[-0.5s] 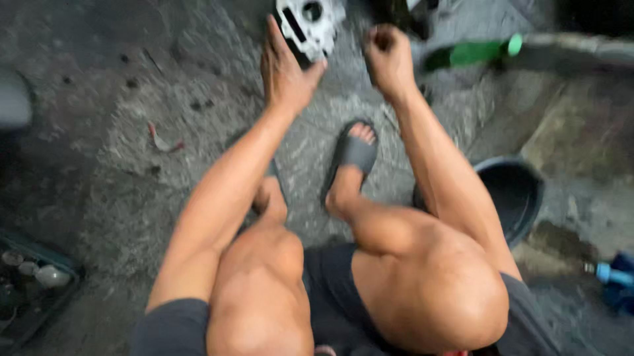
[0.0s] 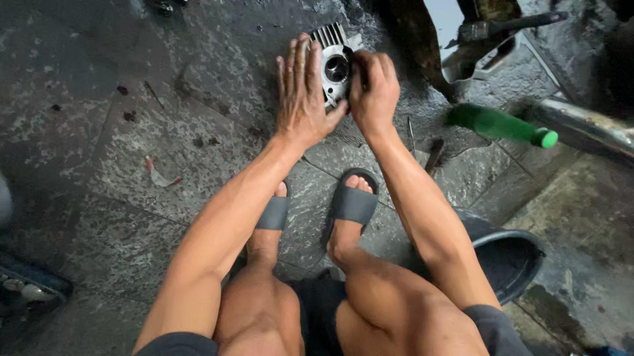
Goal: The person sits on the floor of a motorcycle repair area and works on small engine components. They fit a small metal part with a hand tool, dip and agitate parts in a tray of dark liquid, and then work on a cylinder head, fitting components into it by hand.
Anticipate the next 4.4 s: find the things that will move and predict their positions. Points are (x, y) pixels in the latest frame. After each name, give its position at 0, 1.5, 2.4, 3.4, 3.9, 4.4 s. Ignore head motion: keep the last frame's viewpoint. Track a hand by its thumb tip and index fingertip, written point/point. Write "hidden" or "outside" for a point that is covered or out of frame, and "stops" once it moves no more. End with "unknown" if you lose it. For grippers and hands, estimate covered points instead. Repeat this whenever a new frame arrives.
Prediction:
finned silver cylinder head: (333, 65) (318, 71) (332, 73) (333, 72) (330, 67) (330, 75)
small dark abrasive pad: (360, 71) hidden (352, 90) (328, 113) (342, 100) (356, 87)
left hand: (343, 101)/(309, 43) (334, 113)/(269, 70) (343, 125)/(299, 57) (328, 123)/(295, 52) (326, 129)/(290, 51) (322, 71)/(284, 51)
right hand: (352, 54)/(354, 40) (317, 82)/(311, 69) (355, 84)/(355, 73) (327, 115)/(327, 104) (325, 93)/(320, 82) (359, 100)/(358, 83)

